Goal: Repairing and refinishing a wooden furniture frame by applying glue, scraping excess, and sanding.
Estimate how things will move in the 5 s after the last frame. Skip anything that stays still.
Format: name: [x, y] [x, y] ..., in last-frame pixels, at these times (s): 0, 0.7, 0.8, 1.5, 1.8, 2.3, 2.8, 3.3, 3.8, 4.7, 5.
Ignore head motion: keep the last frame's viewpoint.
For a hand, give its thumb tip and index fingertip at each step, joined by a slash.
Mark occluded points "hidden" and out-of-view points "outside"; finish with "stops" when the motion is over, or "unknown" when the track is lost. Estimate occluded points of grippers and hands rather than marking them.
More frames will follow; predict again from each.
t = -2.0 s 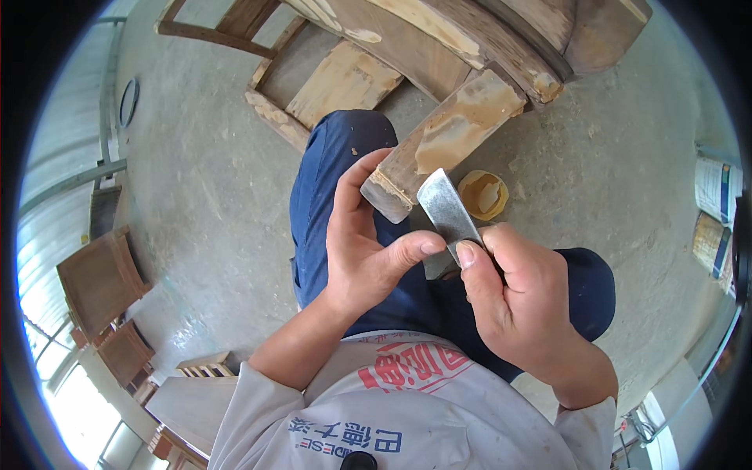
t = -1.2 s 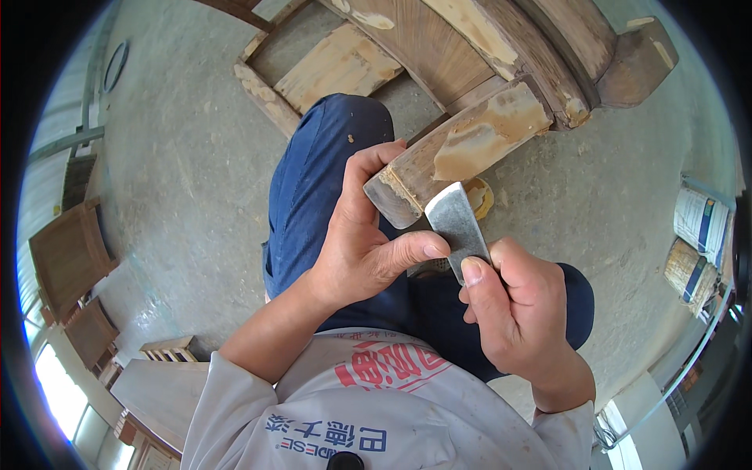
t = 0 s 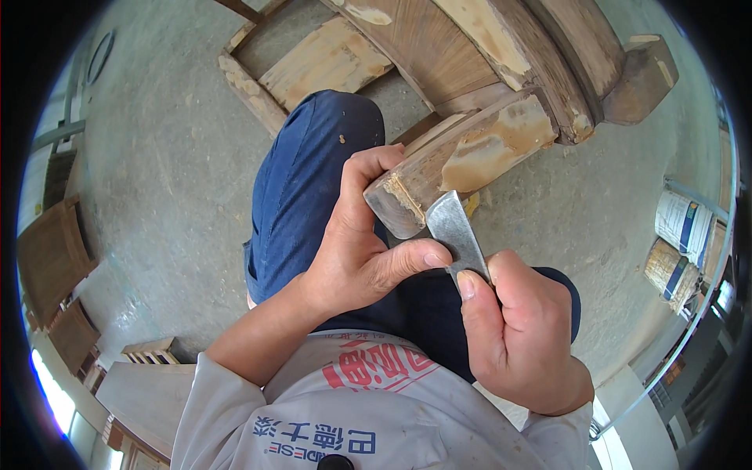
wooden-handled steel scraping knife: [463, 247] [448, 210] [446, 208] [477, 231] [416, 250] [413, 248] [407, 239] [408, 238] [401, 222] [413, 235] [529, 189]
left hand: [451, 264]/[406, 159] [438, 234]/[409, 160] [431, 229]/[406, 159] [373, 168]/[392, 146] [429, 299]/[398, 153] [427, 306]/[400, 155] [423, 292]/[405, 161] [420, 284]/[410, 162] [416, 273]/[410, 164] [415, 267]/[414, 162] [398, 186]/[409, 168]
right hand: [464, 284]/[477, 303] [454, 258]/[471, 281] [448, 249]/[465, 274] [480, 268]/[467, 257] [447, 301]/[443, 244] [450, 312]/[449, 251] [446, 306]/[448, 244] [445, 305]/[446, 243] [441, 300]/[442, 239] [441, 297]/[444, 232] [516, 186]/[513, 128]

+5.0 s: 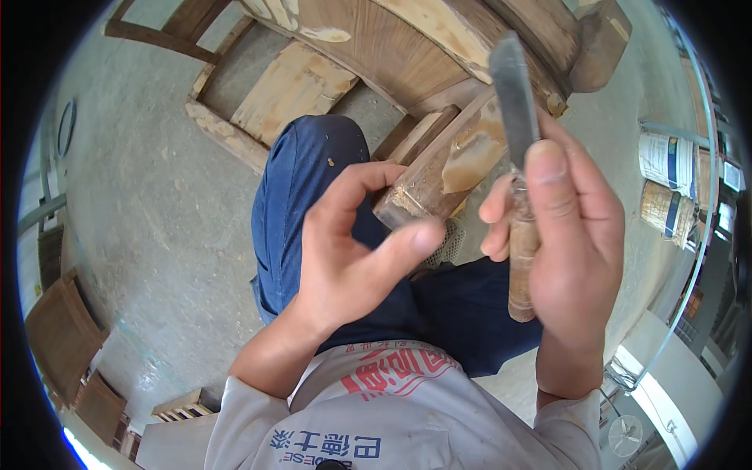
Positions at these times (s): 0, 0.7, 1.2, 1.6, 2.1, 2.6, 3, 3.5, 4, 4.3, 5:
wooden-handled steel scraping knife: [521, 176] [469, 251] [469, 245] [471, 242] [469, 242] [466, 239] [446, 215] [554, 189] [501, 241] [458, 299] [350, 251]
left hand: [400, 199]/[402, 179] [410, 219]/[384, 163] [449, 261]/[394, 164] [453, 262]/[395, 164] unknown
right hand: [509, 178]/[492, 122] [491, 269]/[481, 269] [485, 273]/[482, 275] [488, 274]/[484, 273] [487, 273]/[484, 273] [477, 270]/[481, 269] [478, 256]/[480, 260] [567, 153]/[540, 162] [502, 226]/[491, 248] [467, 280]/[457, 301] [329, 251]/[338, 222]

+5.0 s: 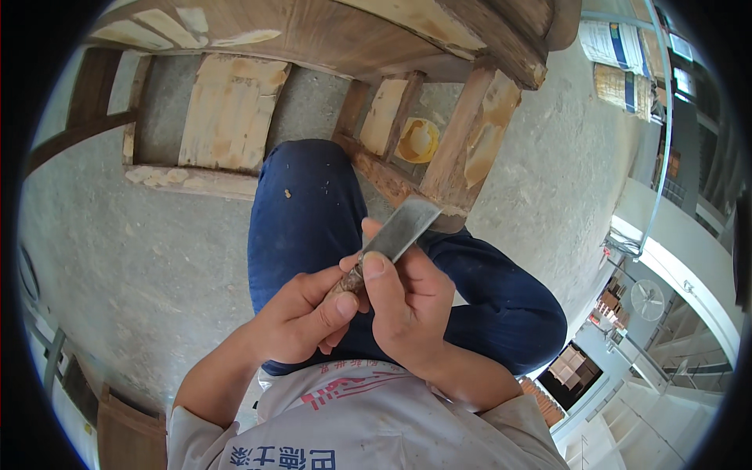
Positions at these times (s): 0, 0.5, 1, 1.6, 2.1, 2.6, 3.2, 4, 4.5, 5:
wooden-handled steel scraping knife: [382, 249] [387, 241] [457, 327] [553, 104] [527, 84] [529, 95] [619, 216] [575, 167] [472, 172] [469, 178]
left hand: [354, 298]/[359, 309] [355, 288]/[368, 308] [445, 371]/[468, 360] [400, 184]/[407, 170] [453, 161]/[455, 167] [446, 170]/[444, 176] [435, 214]/[445, 185] [408, 193]/[411, 160] [361, 196]/[370, 171] [354, 195]/[358, 162]
right hand: [367, 259]/[360, 228] [369, 254]/[369, 220] [433, 302]/[470, 280] [522, 126]/[501, 84] [494, 108]/[473, 93] [496, 115]/[476, 96] [593, 189]/[592, 171] [558, 156]/[551, 141] [461, 175]/[458, 177] [462, 187]/[462, 187]

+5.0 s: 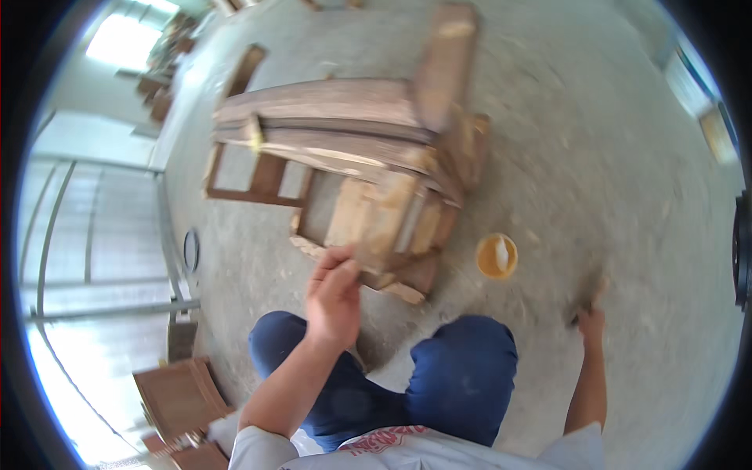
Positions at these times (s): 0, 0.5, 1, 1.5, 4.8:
small putty-stained spatula: [254, 133] [245, 137] [320, 342] [352, 350] [360, 287]
left hand: [351, 268]/[354, 248] [250, 157]/[272, 167] [317, 366]/[317, 362] [420, 121]/[437, 55] unknown
right hand: [580, 312]/[583, 312] [595, 278]/[598, 276] [323, 362]/[338, 340] [358, 349]/[392, 333] [354, 322]/[375, 296]

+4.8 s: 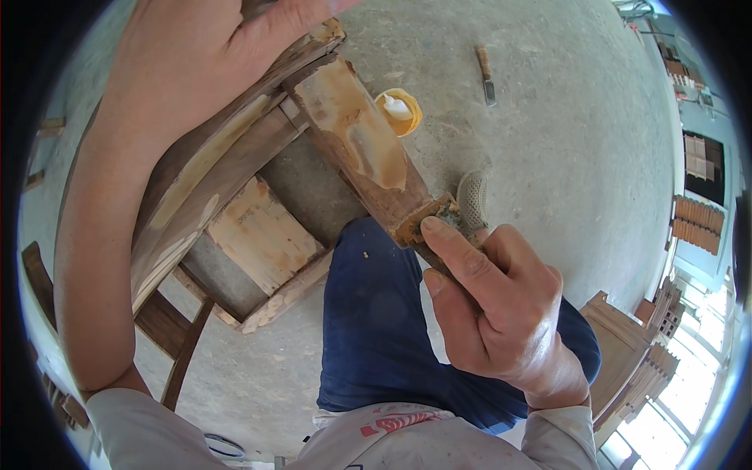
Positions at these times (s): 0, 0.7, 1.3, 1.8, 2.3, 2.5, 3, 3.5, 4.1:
small putty-stained spatula: [447, 235] [429, 247] [426, 266] [434, 240] [439, 232] [444, 245] [504, 202] [464, 242] [447, 232]
right hand: [450, 280]/[436, 233] [434, 291]/[416, 245] [421, 294]/[409, 255] [436, 282]/[425, 235] [450, 277]/[437, 228] [452, 283]/[439, 235] [513, 257]/[487, 201] [483, 266]/[438, 236] [470, 253]/[421, 220]

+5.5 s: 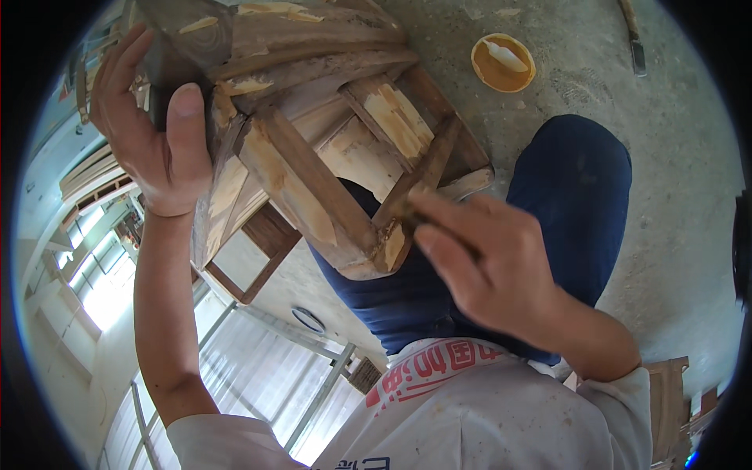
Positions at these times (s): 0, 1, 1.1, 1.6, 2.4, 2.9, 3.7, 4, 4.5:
small putty-stained spatula: [429, 221] [464, 309] [452, 307] [479, 323] [313, 242] [315, 216] [290, 187] [293, 222] [301, 211]
left hand: [182, 83]/[161, 28] [263, 237]/[259, 226] [369, 234]/[365, 218] [434, 266]/[381, 229] [444, 265]/[397, 214] [432, 260]/[379, 215] [430, 261]/[383, 211] [419, 261]/[380, 215] [422, 263]/[382, 215]
right hand: [432, 266]/[412, 223] [456, 327]/[468, 274] [446, 321]/[454, 282] [467, 321]/[485, 302] [305, 270]/[291, 234] [302, 220]/[322, 223] [298, 197]/[306, 203] [306, 224]/[302, 232] [312, 220]/[302, 224]

